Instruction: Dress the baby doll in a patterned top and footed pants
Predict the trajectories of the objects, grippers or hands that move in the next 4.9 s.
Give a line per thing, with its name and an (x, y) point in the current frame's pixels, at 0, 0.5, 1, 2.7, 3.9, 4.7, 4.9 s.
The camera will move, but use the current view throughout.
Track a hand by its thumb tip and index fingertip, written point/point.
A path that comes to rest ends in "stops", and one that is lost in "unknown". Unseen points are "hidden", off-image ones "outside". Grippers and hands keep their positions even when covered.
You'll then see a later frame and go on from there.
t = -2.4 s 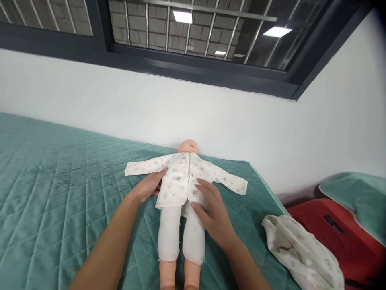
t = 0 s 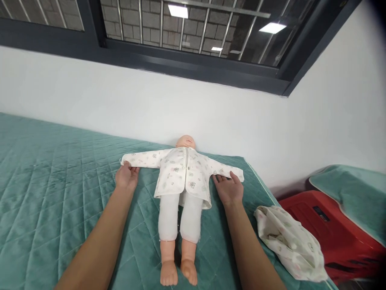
white patterned baby pants: (290, 242) (290, 242) (290, 242) (290, 242) (277, 239) hidden hidden
left hand: (130, 161)/(130, 156) (147, 181)/(142, 168) (159, 195)/(158, 189) (139, 177)/(140, 183) (139, 210)/(135, 223) unknown
right hand: (228, 172)/(228, 171) (212, 189)/(227, 173) (204, 198)/(208, 188) (215, 188)/(216, 196) (279, 238)/(282, 232) unknown

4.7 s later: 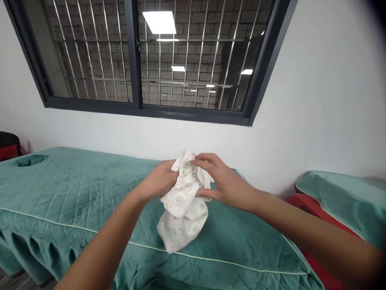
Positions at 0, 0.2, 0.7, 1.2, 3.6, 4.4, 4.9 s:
white patterned baby pants: (184, 201) (180, 200) (208, 226) (180, 216) (187, 236) (196, 208) (195, 203)
left hand: (186, 175)/(190, 174) (186, 166)/(188, 166) (200, 141)/(198, 142) (187, 170)/(187, 173) (200, 209)/(200, 211) (206, 184)/(203, 188) (204, 178)/(200, 181)
right hand: (196, 192)/(189, 163) (192, 176)/(187, 148) (202, 156)/(219, 159) (199, 190)/(198, 193) (204, 216)/(202, 210) (212, 191)/(210, 191) (208, 181)/(207, 180)

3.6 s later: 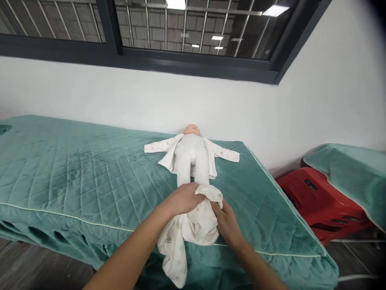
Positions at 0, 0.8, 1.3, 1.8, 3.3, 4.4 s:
baby doll: (192, 157) (198, 154) (195, 148) (196, 154) (194, 155) (193, 156)
white patterned baby pants: (189, 226) (199, 195) (198, 187) (193, 185) (193, 184) (193, 180)
left hand: (206, 194)/(206, 194) (217, 162)/(211, 167) (212, 154)/(206, 157) (195, 156)/(194, 157) (193, 164)/(192, 158) (183, 156)/(183, 151)
right hand: (210, 199)/(207, 191) (221, 170)/(218, 169) (216, 157)/(213, 155) (205, 164)/(205, 154) (199, 155)/(199, 157) (191, 169)/(188, 167)

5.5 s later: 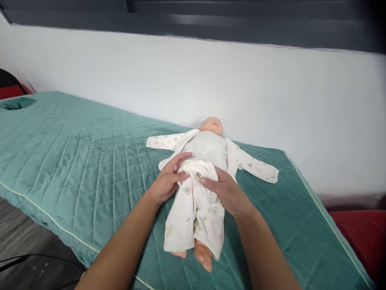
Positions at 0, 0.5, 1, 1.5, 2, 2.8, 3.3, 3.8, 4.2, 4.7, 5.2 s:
white patterned baby pants: (196, 207) (197, 206) (200, 208) (205, 216) (202, 230) (194, 240) (193, 235) (192, 229) (187, 219) (190, 207) (194, 207)
left hand: (193, 175)/(194, 155) (194, 171)/(198, 163) (192, 169)/(195, 161) (209, 205)/(198, 181) (205, 213)/(208, 208) (174, 268)/(168, 256) (175, 242)/(169, 245) (172, 221)/(171, 221) (167, 194)/(169, 191) (173, 175)/(176, 168) (171, 176)/(175, 171)
right hand: (198, 178)/(193, 168) (201, 181)/(196, 175) (196, 177)/(190, 174) (200, 189)/(194, 185) (196, 198)/(193, 195) (194, 214)/(192, 214) (188, 211)/(194, 210) (189, 212)/(196, 210) (189, 213)/(190, 206) (197, 185)/(197, 189) (197, 184)/(200, 186)

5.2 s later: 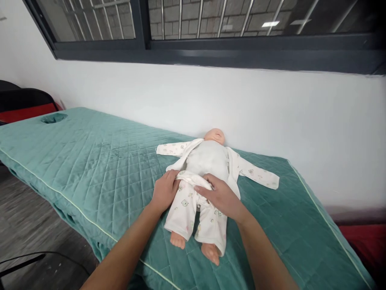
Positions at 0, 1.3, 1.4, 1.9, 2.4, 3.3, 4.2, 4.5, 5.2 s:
left hand: (178, 179)/(181, 175) (176, 150)/(173, 152) (172, 152)/(169, 152) (188, 152)/(187, 154) (194, 182)/(192, 180) (189, 156)/(184, 161) (185, 168)/(186, 166) (185, 169)/(188, 167) (190, 168)/(196, 169)
right hand: (199, 184)/(202, 187) (236, 171)/(240, 174) (234, 173)/(238, 175) (263, 176)/(266, 178) (211, 179)/(214, 181) (227, 166)/(229, 171) (230, 179)/(231, 179) (227, 183)/(227, 179) (230, 182)/(228, 176)

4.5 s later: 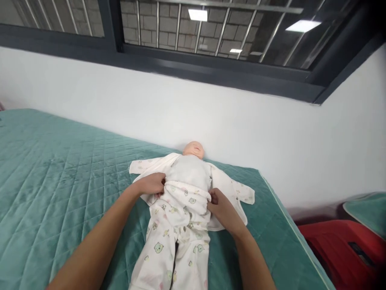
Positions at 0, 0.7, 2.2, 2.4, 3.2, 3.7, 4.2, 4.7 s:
white patterned baby pants: (177, 234) (180, 228) (180, 231) (181, 232) (180, 234) (180, 233) (180, 237) (182, 224)
left hand: (162, 191)/(165, 187) (167, 190)/(174, 189) (173, 191)/(180, 183) (174, 189)/(180, 181) (169, 187)/(172, 190) (167, 171)/(168, 173) (179, 190)/(175, 186) (180, 166)/(174, 169)
right hand: (208, 203)/(208, 198) (210, 203)/(208, 195) (208, 191)/(204, 187) (204, 196)/(202, 185) (209, 192)/(203, 187) (207, 191)/(208, 187) (199, 196)/(203, 197) (198, 173)/(203, 178)

